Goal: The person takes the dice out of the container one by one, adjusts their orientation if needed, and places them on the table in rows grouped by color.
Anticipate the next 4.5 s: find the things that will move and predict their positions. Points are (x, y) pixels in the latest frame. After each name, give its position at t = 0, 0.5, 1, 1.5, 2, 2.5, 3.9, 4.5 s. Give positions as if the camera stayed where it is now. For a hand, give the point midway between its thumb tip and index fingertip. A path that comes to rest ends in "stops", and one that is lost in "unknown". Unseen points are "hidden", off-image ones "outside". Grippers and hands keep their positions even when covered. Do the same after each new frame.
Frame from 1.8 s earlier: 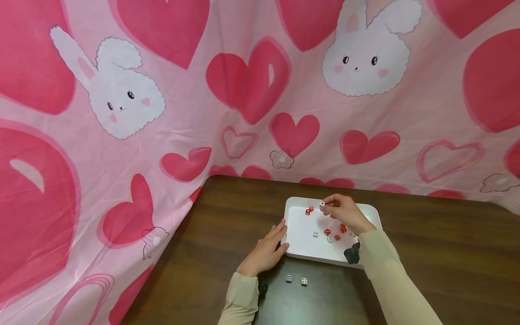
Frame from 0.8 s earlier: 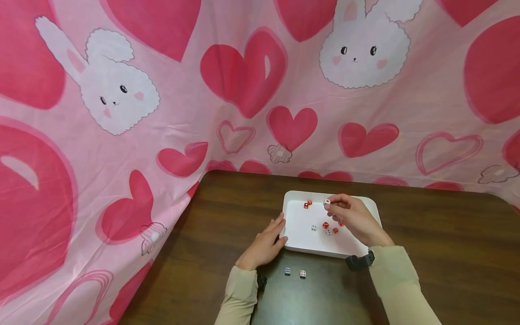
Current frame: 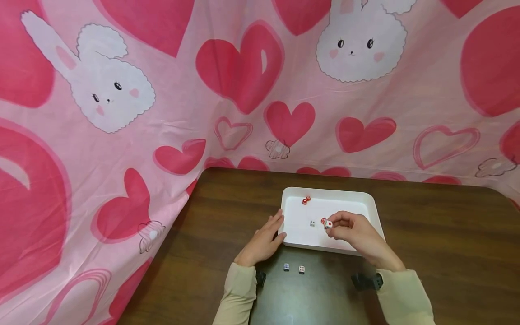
white die: (329, 224) (328, 237) (326, 251) (324, 260) (323, 264) (320, 267) stops
right hand: (329, 230) (328, 243) (326, 258) (324, 266) (322, 272) (322, 275) stops

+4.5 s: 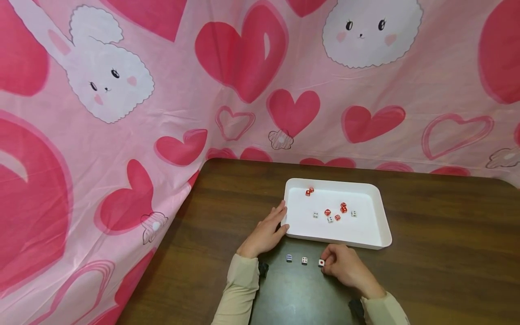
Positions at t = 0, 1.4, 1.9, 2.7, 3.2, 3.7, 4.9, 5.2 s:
right hand: (326, 271) (323, 252) (322, 231) (319, 221) (319, 220) stops

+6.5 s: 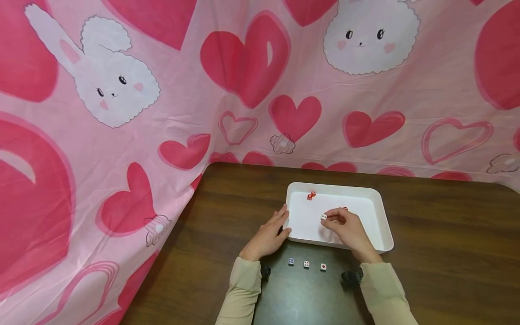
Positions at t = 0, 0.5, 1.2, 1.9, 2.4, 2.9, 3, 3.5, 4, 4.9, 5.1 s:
white die: (324, 217) (330, 219) (337, 220) (341, 233) (343, 244) (344, 256) (343, 258) (343, 264) (340, 267) stops
right hand: (324, 219) (330, 221) (338, 223) (342, 236) (343, 250) (344, 263) (344, 265) (344, 271) (342, 276) stops

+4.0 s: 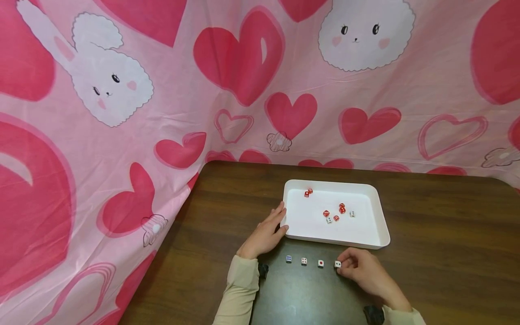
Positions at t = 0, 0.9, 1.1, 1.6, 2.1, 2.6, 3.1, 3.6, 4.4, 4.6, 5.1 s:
right hand: (340, 272) (340, 273) (339, 272) (340, 272) (341, 269) (342, 252) (346, 232) (340, 225) (334, 224) stops

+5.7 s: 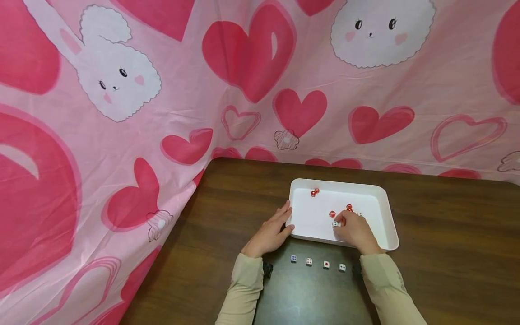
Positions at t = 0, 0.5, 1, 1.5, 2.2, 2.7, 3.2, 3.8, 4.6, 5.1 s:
white die: (336, 223) (337, 224) (336, 223) (334, 220) (334, 220) (338, 219) (341, 218) (343, 219) (352, 224) (356, 232)
right hand: (339, 228) (339, 229) (337, 228) (335, 226) (335, 223) (338, 222) (340, 222) (342, 223) (350, 227) (355, 236)

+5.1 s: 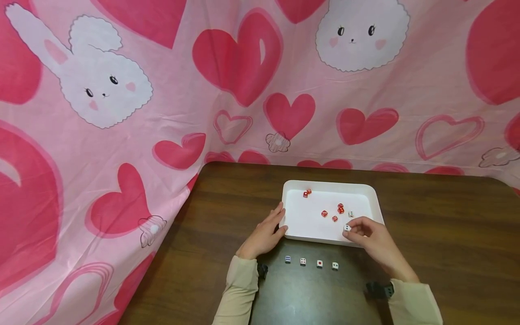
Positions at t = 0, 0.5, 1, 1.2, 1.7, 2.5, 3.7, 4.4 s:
white die: (347, 227) (355, 238) (359, 251) (358, 256) (356, 261) (352, 268) stops
right hand: (347, 232) (354, 242) (358, 257) (358, 262) (356, 267) (354, 277) (355, 277) (358, 262)

